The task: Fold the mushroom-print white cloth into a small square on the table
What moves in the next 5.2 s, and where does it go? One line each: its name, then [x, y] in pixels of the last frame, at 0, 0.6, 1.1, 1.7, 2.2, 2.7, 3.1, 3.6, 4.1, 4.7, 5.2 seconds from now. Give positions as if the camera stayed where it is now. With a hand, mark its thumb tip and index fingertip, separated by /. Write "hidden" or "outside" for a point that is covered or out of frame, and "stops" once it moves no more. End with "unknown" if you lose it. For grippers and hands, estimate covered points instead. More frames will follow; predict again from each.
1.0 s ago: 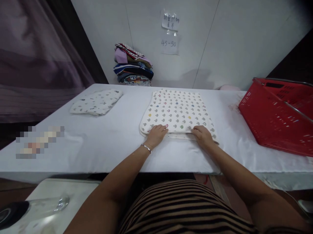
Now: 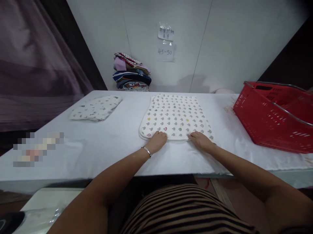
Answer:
left hand: [161, 138]/[165, 140] [158, 141]/[163, 141] [159, 137]/[164, 137] [172, 141]/[172, 143] [172, 143]/[173, 146] [173, 145]/[173, 147] [172, 144]/[173, 145] [171, 143]/[174, 144] [171, 141]/[174, 142] [172, 139]/[173, 140] [172, 138]/[173, 139]
right hand: [191, 138]/[187, 138] [194, 144]/[188, 144] [184, 141]/[178, 141] [185, 142]/[181, 140] [181, 143]/[177, 144] [180, 146]/[177, 146] [186, 145]/[179, 141] [195, 143]/[186, 137] [213, 144]/[206, 139] [212, 144]/[204, 141] [209, 143]/[200, 142]

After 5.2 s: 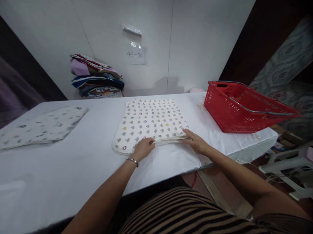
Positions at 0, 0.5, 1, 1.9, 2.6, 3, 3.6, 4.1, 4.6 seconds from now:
left hand: [153, 145]/[155, 145] [153, 146]/[155, 146] [154, 150]/[157, 152] [157, 152]/[158, 151] [163, 151]/[163, 149] [166, 150]/[165, 149] [157, 142]/[163, 140] [157, 149]/[165, 147] [155, 153]/[165, 148]
right hand: [189, 141]/[181, 142] [194, 139]/[191, 141] [197, 147]/[194, 148] [193, 149]/[186, 148] [185, 143]/[182, 143] [186, 143]/[183, 143] [187, 142]/[181, 140] [187, 148]/[180, 144] [183, 138]/[178, 133]

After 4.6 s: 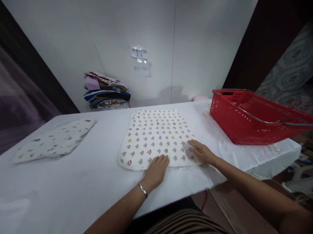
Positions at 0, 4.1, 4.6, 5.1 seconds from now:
left hand: [161, 168]/[172, 162] [124, 158]/[124, 162] [125, 162]/[125, 165] [128, 164]/[127, 166]
right hand: [191, 151]/[185, 145] [171, 144]/[169, 142] [134, 116]/[134, 115] [137, 117]/[136, 117]

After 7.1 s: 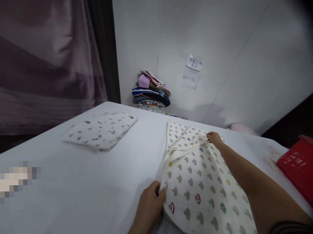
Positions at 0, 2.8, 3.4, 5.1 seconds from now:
white mushroom-print cloth: [201, 175] [202, 161] [214, 182] outside
left hand: [163, 188]/[163, 195] [163, 191]/[160, 196] [166, 189]/[163, 196] [101, 164]/[116, 148]

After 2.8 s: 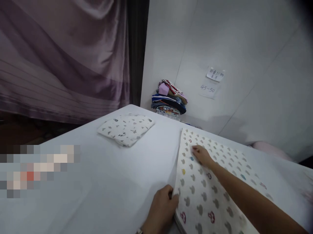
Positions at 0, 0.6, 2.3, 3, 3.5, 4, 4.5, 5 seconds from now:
white mushroom-print cloth: [220, 174] [234, 200] hidden [268, 100] [210, 165] [212, 184] [220, 193] [219, 191]
left hand: [176, 197]/[172, 201] [179, 195]/[177, 201] [142, 152]/[156, 141] [209, 11]/[217, 8] [154, 178]/[151, 176] [144, 205]/[141, 198] [137, 227]/[146, 205] [143, 213]/[147, 210]

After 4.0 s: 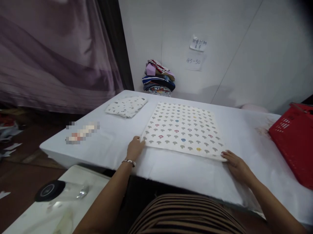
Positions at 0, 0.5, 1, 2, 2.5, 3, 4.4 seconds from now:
left hand: [144, 142]/[142, 140] [141, 148]/[144, 139] [143, 142]/[144, 139] [144, 137]/[144, 136] [144, 135]/[142, 139] [144, 134]/[142, 140] [167, 151]/[166, 150]
right hand: [227, 162]/[220, 156] [223, 163]/[219, 157] [226, 161]/[221, 155] [226, 157]/[223, 155] [224, 158]/[219, 156] [222, 156]/[218, 157] [198, 158]/[191, 154]

